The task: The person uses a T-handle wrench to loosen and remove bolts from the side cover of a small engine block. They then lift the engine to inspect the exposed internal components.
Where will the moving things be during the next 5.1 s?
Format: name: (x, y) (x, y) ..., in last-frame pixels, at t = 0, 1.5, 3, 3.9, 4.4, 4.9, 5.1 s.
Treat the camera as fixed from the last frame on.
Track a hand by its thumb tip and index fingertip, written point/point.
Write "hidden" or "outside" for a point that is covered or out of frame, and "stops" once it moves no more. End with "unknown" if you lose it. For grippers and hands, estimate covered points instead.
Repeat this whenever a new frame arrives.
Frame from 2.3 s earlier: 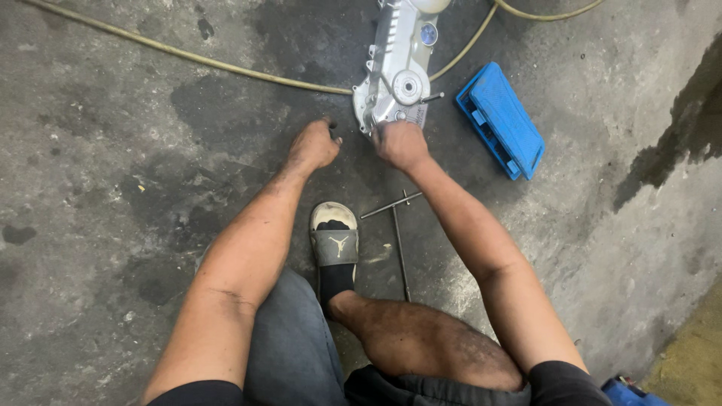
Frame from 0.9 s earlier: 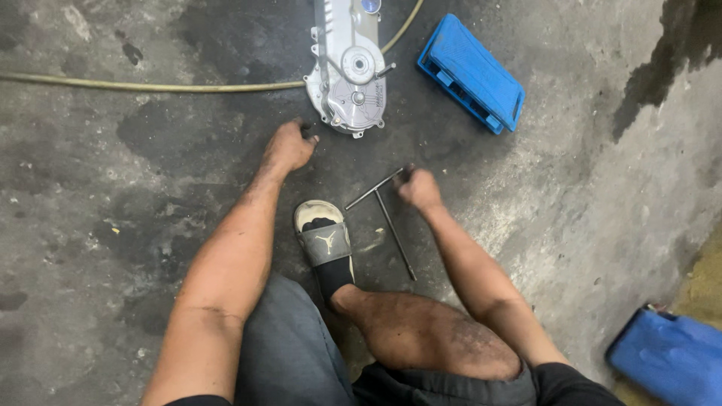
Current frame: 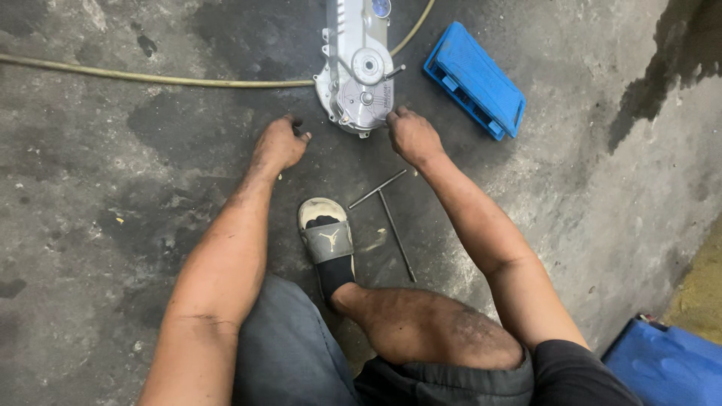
metal T-handle wrench: (389, 217) (389, 217) (392, 212) (423, 100) (421, 98) (418, 86) (416, 92)
right hand: (394, 127)/(393, 125) (389, 128)/(394, 119) (377, 203)/(389, 195) (416, 98)/(429, 87) (410, 101)/(413, 88) (396, 88)/(414, 65) (396, 94)/(399, 79)

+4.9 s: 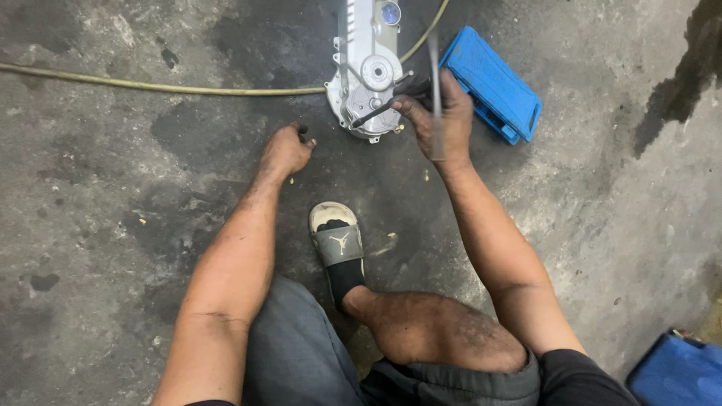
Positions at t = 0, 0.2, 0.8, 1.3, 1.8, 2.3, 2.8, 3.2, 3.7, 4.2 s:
metal T-handle wrench: (408, 97) (406, 103) (387, 96) (391, 118) (383, 130) (386, 139) (403, 117) (411, 114) (420, 131) (400, 172)
left hand: (313, 142)/(302, 128) (314, 141)/(303, 126) (384, 112)/(382, 100) (398, 111)/(388, 90) (400, 100)/(387, 92) (400, 103)/(388, 92) (396, 97)/(387, 83) (392, 94)/(380, 78) (398, 116)/(391, 89) (399, 108)/(387, 94)
right hand: (395, 99)/(412, 76) (394, 104)/(397, 89) (460, 111)/(468, 61) (399, 73)/(433, 80) (399, 65)/(436, 72) (413, 68)/(451, 54) (424, 86)/(441, 63) (429, 100)/(435, 66) (450, 106)/(446, 54) (405, 78)/(440, 81)

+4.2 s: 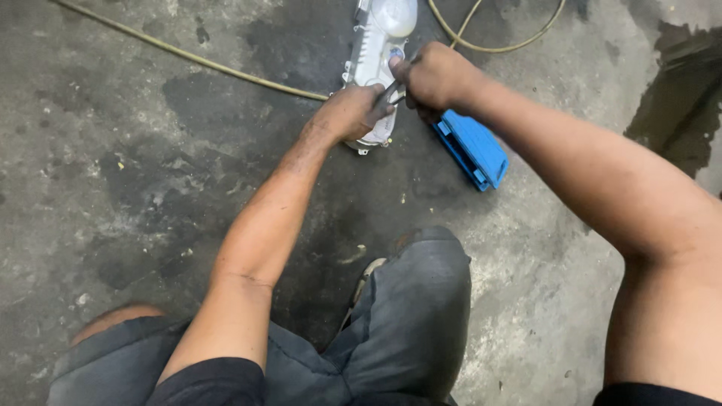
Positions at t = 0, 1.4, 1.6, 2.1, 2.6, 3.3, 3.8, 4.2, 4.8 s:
left hand: (390, 111)/(382, 104) (396, 106)/(396, 93) (392, 102)/(393, 90) (385, 101)/(384, 93) (380, 103)/(381, 98) (381, 106)/(382, 101) (373, 109)/(382, 101) (383, 108)/(386, 96) (396, 102)/(398, 83)
right hand: (400, 72)/(424, 87) (408, 81)/(422, 75) (418, 55)/(436, 56) (398, 95)/(411, 74) (393, 67)/(422, 79) (408, 78)/(429, 75) (399, 55)/(434, 69) (405, 64)/(432, 82) (412, 80)/(431, 77)

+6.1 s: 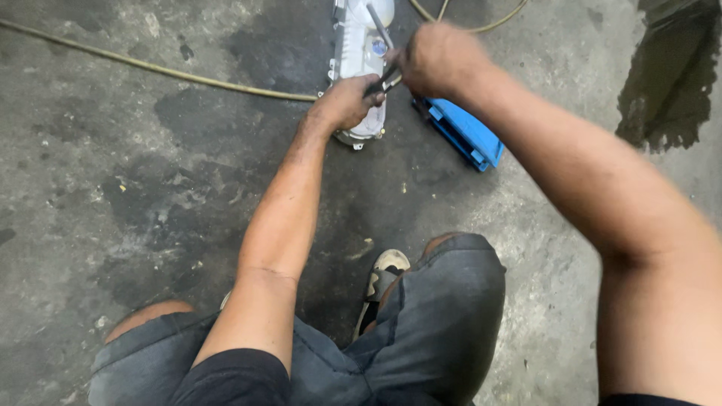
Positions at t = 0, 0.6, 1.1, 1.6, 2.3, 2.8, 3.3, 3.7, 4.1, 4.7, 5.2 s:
metal T-handle wrench: (391, 72) (390, 80) (384, 81) (380, 86) (373, 90) (361, 87) (437, 88) (438, 96) (435, 97) stops
left hand: (379, 94)/(378, 86) (378, 101)/(379, 90) (377, 108)/(376, 93) (377, 113)/(376, 99) (349, 128)/(347, 108) (339, 149)/(335, 123) (329, 135)/(334, 117) (331, 130)/(331, 115) (336, 127)/(331, 117) (332, 125)/(331, 117) (371, 122)/(371, 102)
right hand: (400, 54)/(424, 67) (400, 71)/(378, 53) (384, 57)/(395, 49) (393, 79)/(402, 67) (378, 110)/(385, 85) (363, 79)/(380, 66) (445, 85)/(461, 73) (440, 100)/(455, 88) (436, 95)/(448, 87) (437, 102)/(452, 89) (435, 94)/(442, 85)

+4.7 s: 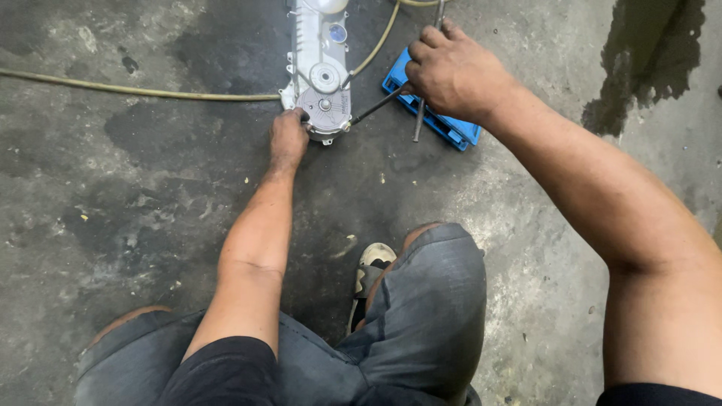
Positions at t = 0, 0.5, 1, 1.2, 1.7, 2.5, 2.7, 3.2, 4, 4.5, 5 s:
metal T-handle wrench: (404, 87) (398, 86) (394, 85) (391, 65) (410, 70) (398, 73) (399, 71) (400, 69) (398, 64) (401, 68) (403, 72)
left hand: (310, 124)/(307, 115) (347, 118)/(345, 96) (392, 109)/(386, 95) (396, 84)/(394, 65) (406, 86)/(404, 75) (403, 91)/(398, 75) (403, 93)/(401, 76) (401, 85)/(399, 72) (397, 84)/(397, 66) (397, 92)/(397, 80) (399, 93)/(395, 86)
right hand: (406, 95)/(422, 77) (403, 87)/(411, 75) (396, 66)/(413, 34) (422, 47)/(408, 16) (434, 60)/(420, 52) (407, 62)/(423, 64) (399, 70)/(405, 66) (406, 84)/(394, 56) (404, 70)/(406, 63) (418, 47)/(409, 29) (413, 62)/(426, 51)

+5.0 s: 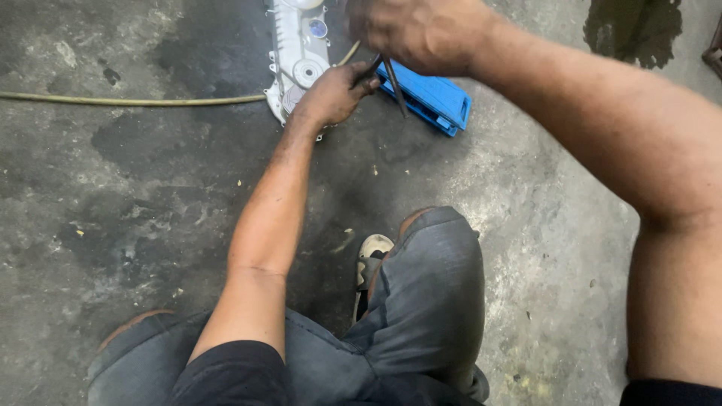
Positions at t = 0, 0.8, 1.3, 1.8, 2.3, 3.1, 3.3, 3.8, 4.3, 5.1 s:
metal T-handle wrench: (378, 62) (382, 66) (375, 62) (380, 58) (373, 48) (373, 61) (376, 53) (378, 47) (378, 48) (379, 56)
left hand: (377, 84)/(373, 78) (376, 88)/(374, 78) (375, 83)/(374, 74) (382, 78)/(378, 62) (377, 77)/(368, 59) (379, 80)/(372, 68) (383, 76)/(377, 60) (381, 75)/(380, 55) (382, 73)/(377, 53) (377, 77)/(371, 58)
right hand: (385, 51)/(397, 38) (375, 46)/(393, 54) (367, 36)/(398, 51) (376, 31)/(404, 46) (378, 39)/(403, 44) (397, 72)/(367, 52) (368, 30)/(393, 44) (376, 43)/(400, 56) (379, 33)/(402, 46) (386, 53)/(381, 24)

